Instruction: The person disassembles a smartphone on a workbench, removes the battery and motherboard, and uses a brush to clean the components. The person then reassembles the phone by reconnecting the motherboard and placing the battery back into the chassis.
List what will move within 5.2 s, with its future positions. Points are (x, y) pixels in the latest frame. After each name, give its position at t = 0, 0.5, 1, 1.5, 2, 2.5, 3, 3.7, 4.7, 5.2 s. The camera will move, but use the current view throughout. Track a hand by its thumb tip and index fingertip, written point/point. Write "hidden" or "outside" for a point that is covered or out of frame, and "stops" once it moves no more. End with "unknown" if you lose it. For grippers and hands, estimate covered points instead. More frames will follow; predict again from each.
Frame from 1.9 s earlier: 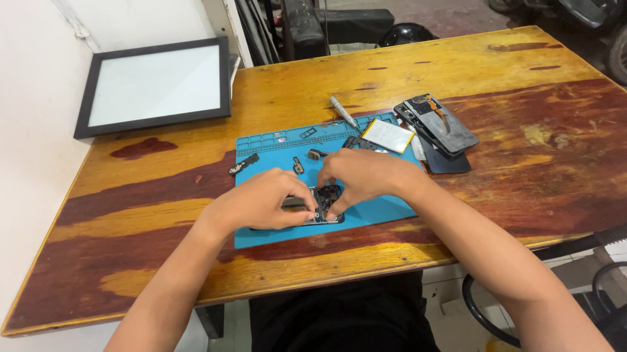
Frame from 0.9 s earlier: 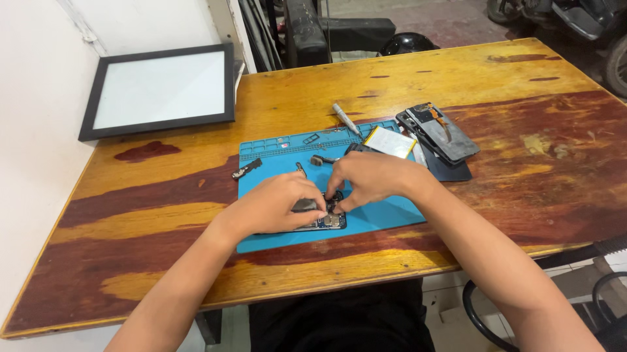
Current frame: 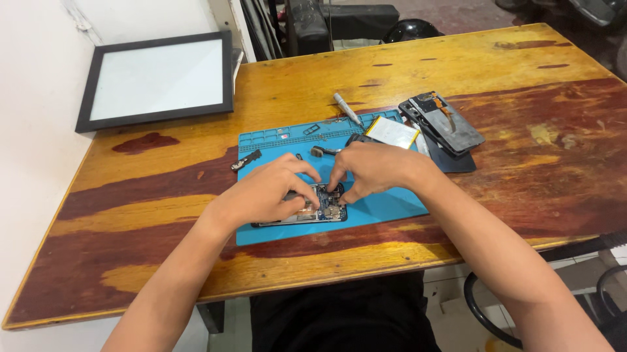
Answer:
left hand: (301, 204)/(316, 209) (303, 205)/(316, 207) (310, 209)/(315, 210) (303, 204)/(306, 211) (306, 225)/(312, 216) (312, 235)/(318, 217) (312, 226)/(320, 220) stops
right hand: (348, 205)/(331, 192) (346, 205)/(331, 189) (344, 203)/(329, 190) (338, 199)/(327, 188) (343, 210)/(336, 200) (344, 212)/(339, 210) (344, 212)/(341, 209) (337, 215)/(341, 210) stops

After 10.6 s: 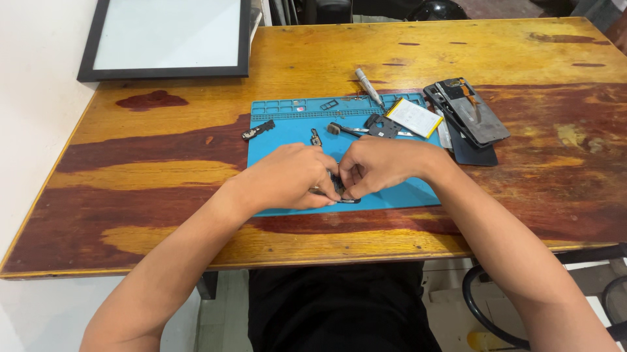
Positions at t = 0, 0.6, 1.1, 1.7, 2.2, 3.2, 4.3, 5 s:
left hand: (328, 207)/(332, 202) (328, 207)/(334, 201) (327, 207)/(334, 201) (327, 208)/(334, 200) (328, 206)/(332, 201) (329, 206)/(332, 201) (330, 206)/(349, 204) (330, 210)/(342, 196)
right hand: (348, 200)/(356, 194) (348, 198)/(356, 192) (348, 198)/(355, 192) (349, 197)/(355, 193) (347, 198)/(354, 193) (348, 199)/(352, 192) (359, 192)/(358, 192) (362, 192)/(360, 192)

